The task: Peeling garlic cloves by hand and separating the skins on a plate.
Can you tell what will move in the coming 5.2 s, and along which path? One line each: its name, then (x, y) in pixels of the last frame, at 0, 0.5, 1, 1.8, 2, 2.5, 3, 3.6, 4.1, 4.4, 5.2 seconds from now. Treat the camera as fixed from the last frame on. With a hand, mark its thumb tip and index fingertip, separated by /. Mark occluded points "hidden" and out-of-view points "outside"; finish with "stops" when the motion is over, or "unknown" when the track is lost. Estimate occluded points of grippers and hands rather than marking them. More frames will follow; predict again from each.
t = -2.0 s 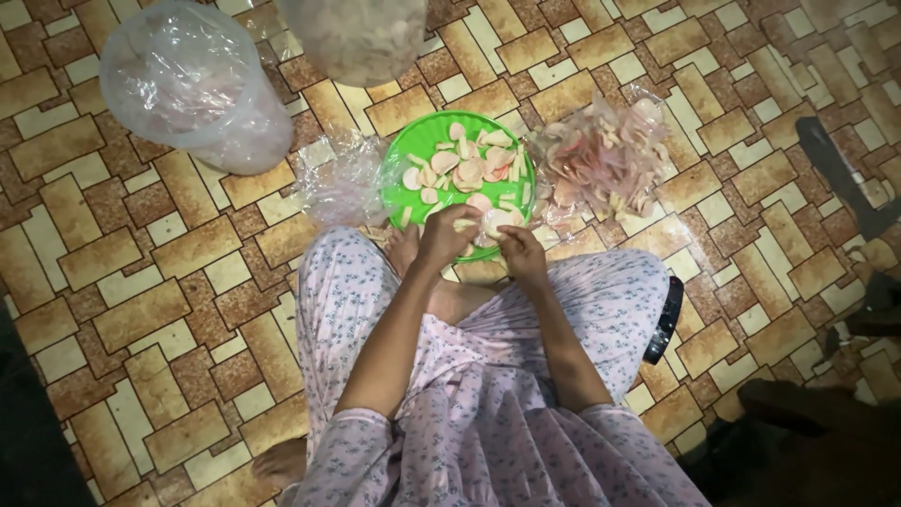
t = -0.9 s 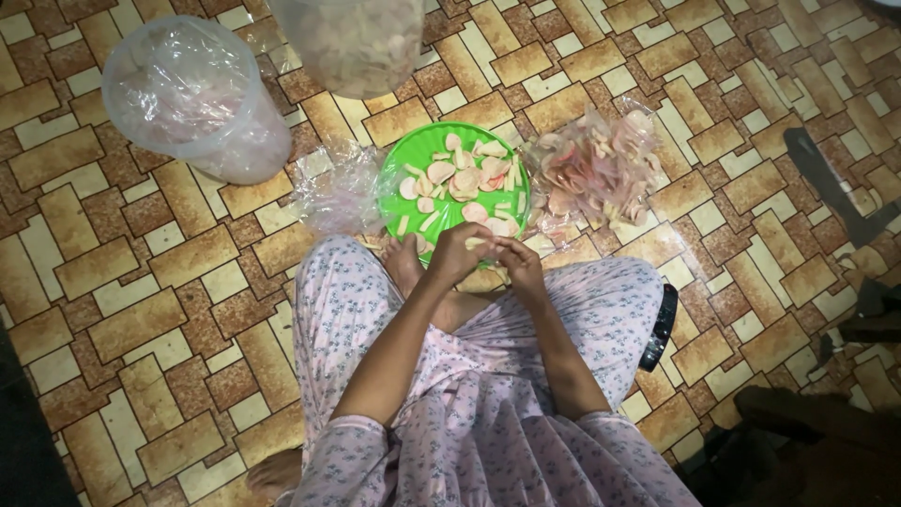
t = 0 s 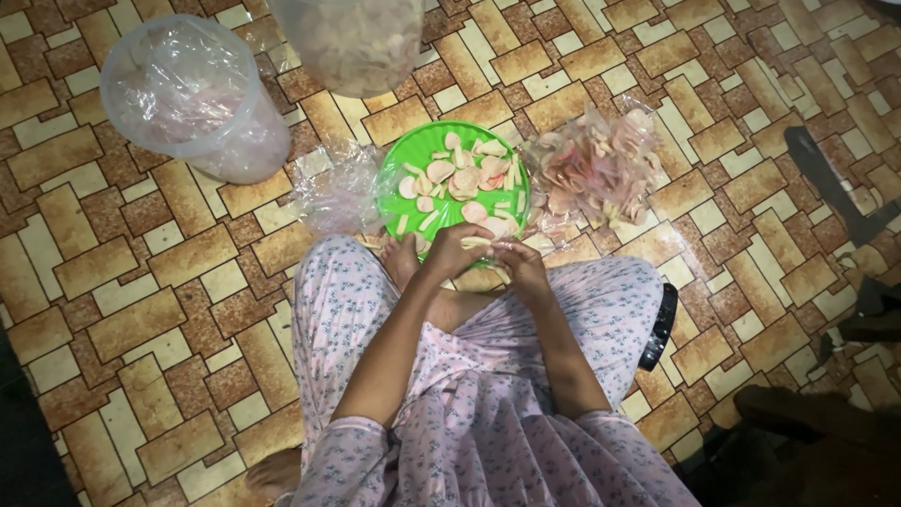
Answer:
small clear plastic bag with snack pieces: (487, 252) (487, 253) (489, 253) (484, 239) (481, 238) (478, 241) (477, 242) (476, 242) (483, 234) stops
left hand: (490, 251)/(493, 236) (489, 244)/(491, 234) (488, 250)/(492, 239) (476, 238)/(479, 230) (470, 234)/(475, 226) (469, 233)/(474, 225) (470, 234)/(474, 225) (471, 235)/(475, 226) (468, 228)/(470, 219) (469, 227)/(472, 217) (476, 241)/(484, 224)
right hand: (494, 251)/(493, 241) (494, 252)/(490, 242) (495, 251)/(491, 247) (495, 243)/(494, 230) (489, 245)/(490, 227) (486, 248)/(487, 235) (486, 261)/(487, 247) (484, 255)/(484, 245) (499, 240)/(501, 232) (509, 236)/(511, 228) (501, 239)/(503, 231)

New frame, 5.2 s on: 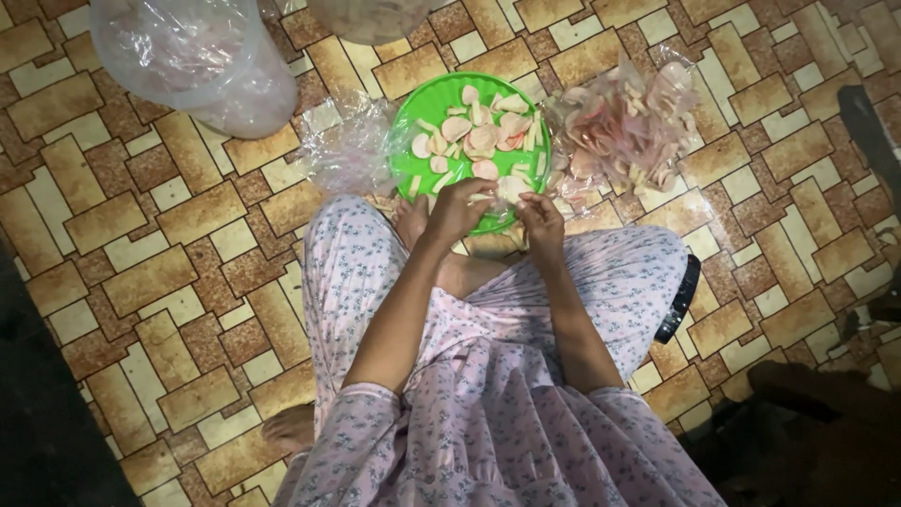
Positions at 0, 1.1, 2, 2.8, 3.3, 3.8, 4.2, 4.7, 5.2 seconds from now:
small clear plastic bag with snack pieces: (504, 201) (504, 207) (498, 213) (494, 217) (495, 220) (494, 221) (494, 220) (494, 218) (503, 216)
pale yellow snack sticks: (481, 197) hidden hidden hidden hidden hidden hidden (486, 227) (500, 220)
left hand: (491, 203)/(501, 185) (496, 209)/(498, 200) (500, 208)/(505, 198) (500, 204)/(502, 194) (502, 208)/(503, 203) (498, 207)/(494, 209) (495, 200)/(490, 205) (494, 196)/(493, 206) (501, 224)/(496, 209)
right hand: (519, 202)/(521, 194) (509, 206)/(518, 193) (493, 224)/(504, 195) (494, 214)/(497, 205) (502, 213)/(505, 209) (499, 219)/(505, 219) (506, 214)/(510, 216) (507, 211)/(510, 212) (525, 204)/(526, 205)

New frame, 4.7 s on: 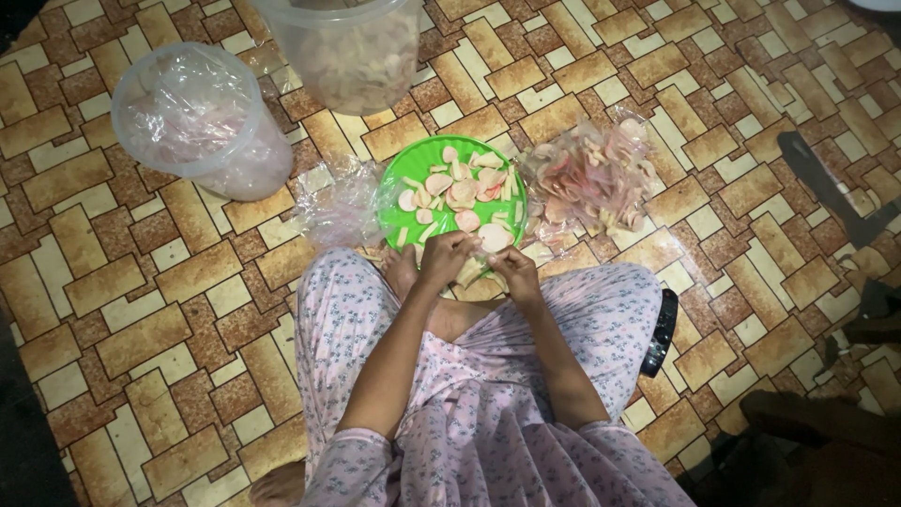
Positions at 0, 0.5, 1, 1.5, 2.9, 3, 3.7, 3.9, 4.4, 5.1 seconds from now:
small clear plastic bag with snack pieces: (479, 263) (488, 262) (507, 248) (627, 237) hidden hidden hidden hidden hidden hidden
pale yellow snack sticks: (470, 272) (483, 265) (506, 251) hidden hidden hidden hidden hidden hidden hidden
left hand: (475, 242)/(475, 251) (484, 268)/(479, 254) (471, 244)/(467, 226) (457, 237)/(459, 222) (377, 198)/(363, 190) (378, 199)/(364, 191) (340, 198)/(313, 186) (337, 200)/(315, 186) (329, 201)/(323, 191) (356, 187)/(354, 184)
right hand: (489, 256)/(492, 257) (506, 249)/(507, 250) (531, 248)/(532, 247) (674, 210)/(681, 207) (511, 248)/(511, 241) stops

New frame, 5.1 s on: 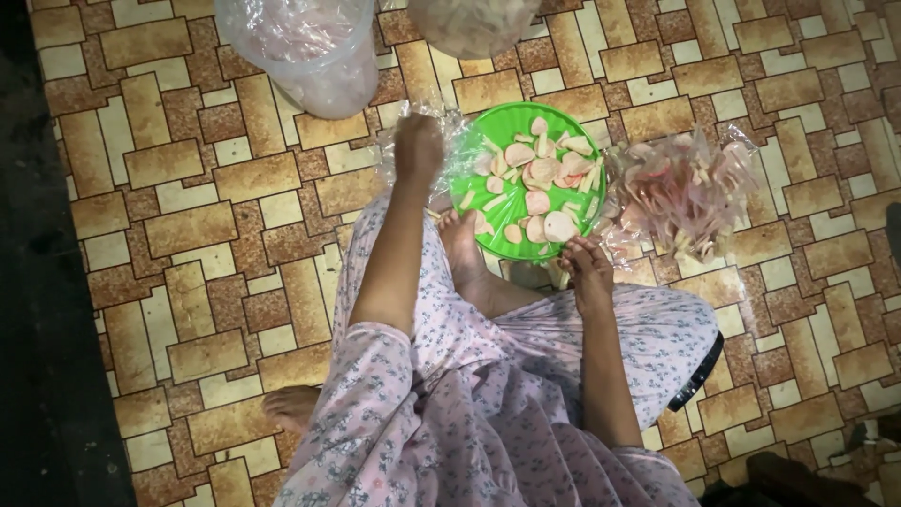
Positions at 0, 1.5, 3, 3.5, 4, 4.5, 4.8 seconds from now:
empty clear plastic bag: hidden (427, 123) (555, 215) (570, 235) (576, 246) (565, 241) (557, 252)
left hand: (434, 134)/(433, 131) (428, 124)/(422, 121) (535, 203)/(536, 201) (555, 253)/(550, 215) (505, 201)/(506, 171) (465, 169)/(448, 140) (559, 248)/(556, 212)
right hand: (572, 244)/(575, 237) (571, 247)/(574, 237) (589, 248)/(575, 235) (582, 248)/(584, 249) (585, 249)/(588, 249) (582, 256)/(586, 258) (560, 256)/(564, 253)

